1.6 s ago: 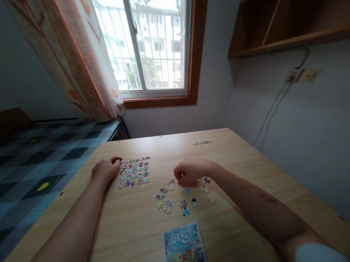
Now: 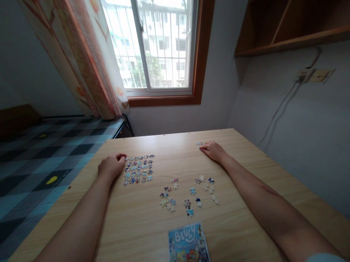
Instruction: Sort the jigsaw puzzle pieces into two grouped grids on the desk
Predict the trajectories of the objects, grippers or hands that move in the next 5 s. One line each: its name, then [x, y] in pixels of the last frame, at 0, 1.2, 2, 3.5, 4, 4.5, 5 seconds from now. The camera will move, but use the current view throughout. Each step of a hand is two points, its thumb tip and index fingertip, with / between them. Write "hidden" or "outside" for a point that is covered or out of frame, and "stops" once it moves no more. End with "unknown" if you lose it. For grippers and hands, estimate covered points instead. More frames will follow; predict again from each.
cream patterned puzzle piece: [197, 180] [197, 180] [197, 180] [198, 179] [206, 162] [213, 158] [212, 157]
right hand: [201, 149]/[199, 149] [201, 148]/[199, 148] [200, 149]/[200, 149] [198, 183]/[199, 179] [207, 163]/[206, 162] [215, 156]/[213, 156] [213, 156]/[211, 156]

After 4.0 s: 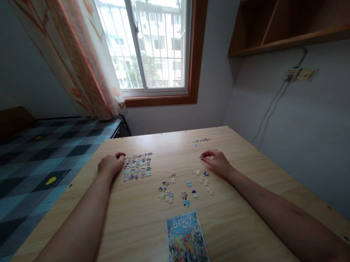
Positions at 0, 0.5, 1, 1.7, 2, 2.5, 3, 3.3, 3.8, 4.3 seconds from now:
cream patterned puzzle piece: [201, 158] [208, 154] [208, 154] [201, 146] stops
navy and tan puzzle piece: [206, 174] [206, 174] [206, 174] [206, 174] [206, 174] [206, 174] [206, 174] [206, 174] [207, 173] [207, 152]
right hand: [202, 159]/[202, 158] [211, 153]/[209, 153] [208, 152]/[207, 153] [201, 145]/[200, 145] [200, 145]/[199, 144] [201, 144]/[199, 144] [201, 145]/[199, 144] [202, 143]/[200, 143] [209, 175]/[209, 168] [206, 154]/[207, 151]

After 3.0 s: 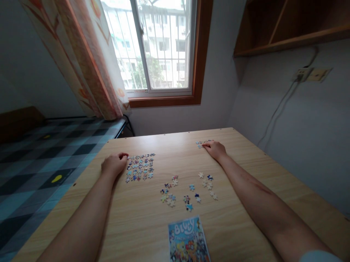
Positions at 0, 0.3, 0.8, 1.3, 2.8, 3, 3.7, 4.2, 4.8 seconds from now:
navy and tan puzzle piece: [210, 178] [210, 178] [210, 176] [211, 154] [206, 146] stops
light blue puzzle piece: [192, 188] [192, 188] [192, 188] [192, 188] [192, 188] [192, 188] [192, 188] [199, 160] [212, 148]
right hand: [204, 146]/[203, 146] [206, 145]/[204, 144] [212, 178]/[213, 170] [210, 156]/[211, 153] [207, 145]/[206, 145] [207, 145]/[206, 145] [193, 182]/[195, 178] [199, 160]/[199, 160] [213, 147]/[212, 146]

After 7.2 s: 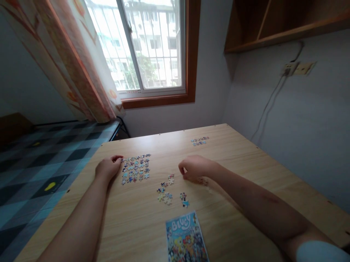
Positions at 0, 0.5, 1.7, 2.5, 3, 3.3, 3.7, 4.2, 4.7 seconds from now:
navy and white puzzle piece: [185, 178] [206, 150] [208, 142] stops
dark multicolored puzzle piece: [183, 196] [183, 196] [183, 196] [183, 196] [183, 196] [183, 196] [183, 197] [191, 157] [213, 144]
right hand: [186, 177]/[184, 175] [207, 151]/[205, 151] [210, 142]/[208, 141] [209, 142]/[207, 141] [210, 142]/[208, 141] [204, 140]/[202, 139] [186, 196]/[182, 199] [192, 158]/[190, 159] [215, 144]/[213, 143]

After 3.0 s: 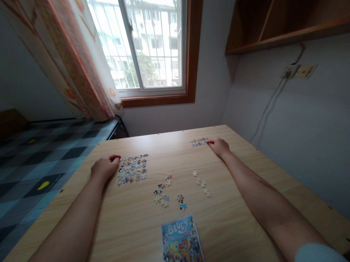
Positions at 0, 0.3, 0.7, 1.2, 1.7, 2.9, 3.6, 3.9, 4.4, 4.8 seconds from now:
dark multicolored puzzle piece: [180, 199] [180, 199] [181, 199] [190, 159] [213, 145] [210, 142] stops
reddish patterned puzzle piece: [169, 178] [169, 178] [169, 178] [169, 178] [169, 178] [169, 178] [169, 178] [169, 177] [199, 153] [196, 149]
right hand: [209, 143]/[207, 143] [204, 142]/[201, 140] [184, 199]/[180, 201] [191, 159]/[189, 160] [214, 145]/[213, 145] [211, 142]/[210, 142] [185, 155]/[182, 155] [174, 174]/[170, 176] [201, 153]/[198, 153] [198, 150]/[196, 150]

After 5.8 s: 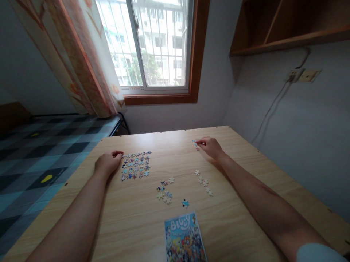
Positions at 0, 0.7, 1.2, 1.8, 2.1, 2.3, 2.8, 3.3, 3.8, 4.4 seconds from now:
black and orange puzzle piece: [164, 183] [172, 171] [206, 153] [202, 149] stops
blue and black puzzle piece: [161, 188] [161, 188] [161, 188] [161, 188] [161, 188] [161, 188] [161, 188] [160, 190] [182, 162] [205, 153]
right hand: [197, 145]/[194, 145] [176, 170]/[171, 171] [208, 155]/[206, 155] [203, 149]/[199, 149] [203, 149]/[199, 149] [203, 149]/[200, 149] [201, 146]/[198, 145] [164, 189]/[157, 191] [184, 162]/[182, 163] [206, 155]/[205, 154]

